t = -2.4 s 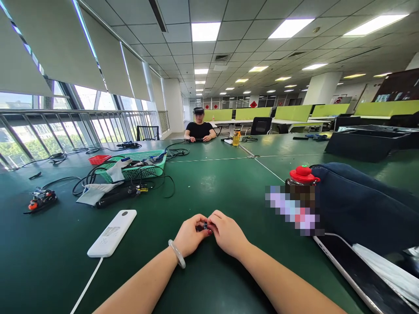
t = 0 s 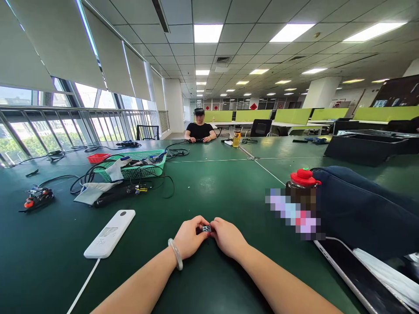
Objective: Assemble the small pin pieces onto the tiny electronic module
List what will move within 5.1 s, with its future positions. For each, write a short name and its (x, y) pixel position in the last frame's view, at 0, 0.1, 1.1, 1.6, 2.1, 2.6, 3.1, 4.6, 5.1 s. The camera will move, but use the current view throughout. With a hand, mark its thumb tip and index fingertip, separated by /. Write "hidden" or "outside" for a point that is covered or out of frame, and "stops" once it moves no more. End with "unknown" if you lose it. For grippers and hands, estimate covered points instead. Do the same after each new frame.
right hand: (212, 233)/(212, 234) (212, 232)/(212, 234) (214, 234)/(214, 236) (216, 233)/(214, 233) (214, 233)/(214, 235) (216, 223)/(215, 227) (211, 226)/(210, 230) (213, 226)/(210, 229) (209, 222)/(211, 224)

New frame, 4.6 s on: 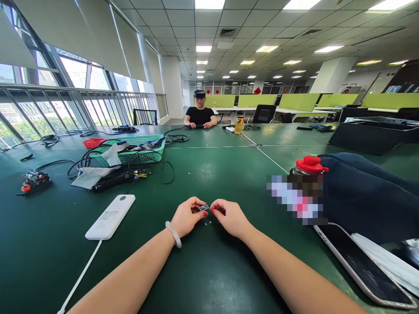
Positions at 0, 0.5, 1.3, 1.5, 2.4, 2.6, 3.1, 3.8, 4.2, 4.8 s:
small metal pin piece: hidden hidden hidden hidden (210, 222) (212, 221) (217, 219) (218, 215) hidden hidden
left hand: (208, 214)/(205, 207) (212, 214)/(207, 209) (207, 208)/(207, 208) (208, 210)/(208, 208) (210, 212)/(206, 208) (210, 212)/(206, 208) (210, 218)/(208, 211) (212, 222)/(210, 214) (213, 222)/(210, 217) (211, 218)/(209, 211)
right hand: (213, 211)/(210, 213) (209, 207)/(211, 209) (213, 210)/(210, 210) (213, 212)/(209, 213) (212, 219)/(213, 221) (210, 220)/(212, 223) (222, 218)/(220, 218) (226, 213)/(223, 215) (216, 215)/(213, 217) (217, 211)/(213, 211)

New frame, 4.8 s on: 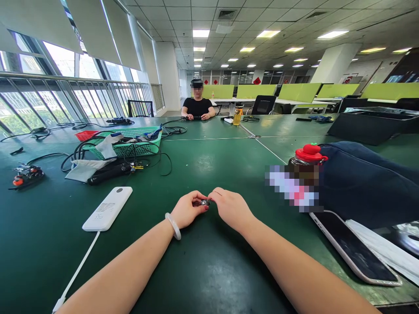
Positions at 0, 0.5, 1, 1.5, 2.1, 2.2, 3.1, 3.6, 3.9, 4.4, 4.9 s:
tiny blue electronic module: (204, 202) (206, 200) hidden hidden hidden hidden (200, 195) stops
left hand: (209, 208)/(207, 202) (208, 199)/(210, 194) (165, 187)/(168, 182) (146, 192)/(149, 189) (162, 185)/(167, 182) (181, 188)/(185, 185) (203, 196)/(205, 191) (200, 199)/(204, 193) (200, 200)/(203, 191) (199, 198)/(201, 190) (201, 201)/(204, 190)
right hand: (215, 201)/(211, 202) (207, 203)/(210, 203) (208, 202)/(210, 202) (213, 200)/(213, 202) (209, 206)/(209, 209) (208, 211)/(207, 206) (214, 203)/(204, 197) (206, 213)/(206, 211) (211, 205)/(209, 209) (203, 209)/(203, 210) (215, 195)/(205, 195)

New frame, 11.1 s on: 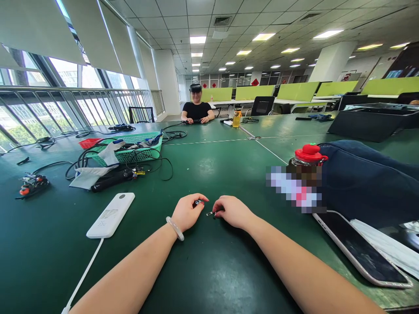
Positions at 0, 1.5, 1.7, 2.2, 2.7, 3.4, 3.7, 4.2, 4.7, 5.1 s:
tiny blue electronic module: (198, 202) (206, 205) (205, 205) (206, 205) (204, 206) stops
left hand: (203, 203)/(208, 203) (211, 209)/(215, 200) (208, 208)/(212, 202) (209, 209)/(212, 202) (210, 211)/(213, 207) (211, 214)/(214, 208) stops
right hand: (218, 215)/(215, 214) (213, 202)/(212, 203) (217, 207)/(216, 206) (214, 208)/(215, 210) (210, 204)/(209, 207) (209, 206)/(208, 209) stops

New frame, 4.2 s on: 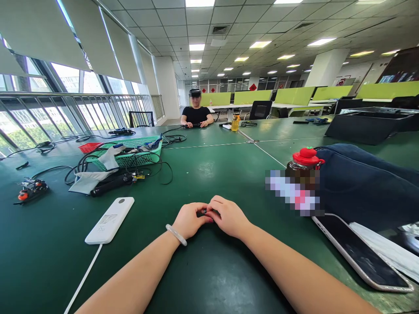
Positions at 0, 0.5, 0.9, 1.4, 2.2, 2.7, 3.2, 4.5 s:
right hand: (208, 211)/(207, 214) (209, 212)/(208, 214) (209, 212)/(209, 214) (209, 211)/(209, 215) (208, 216)/(213, 211) (209, 211)/(214, 208) (207, 211)/(215, 209) (213, 210)/(210, 213)

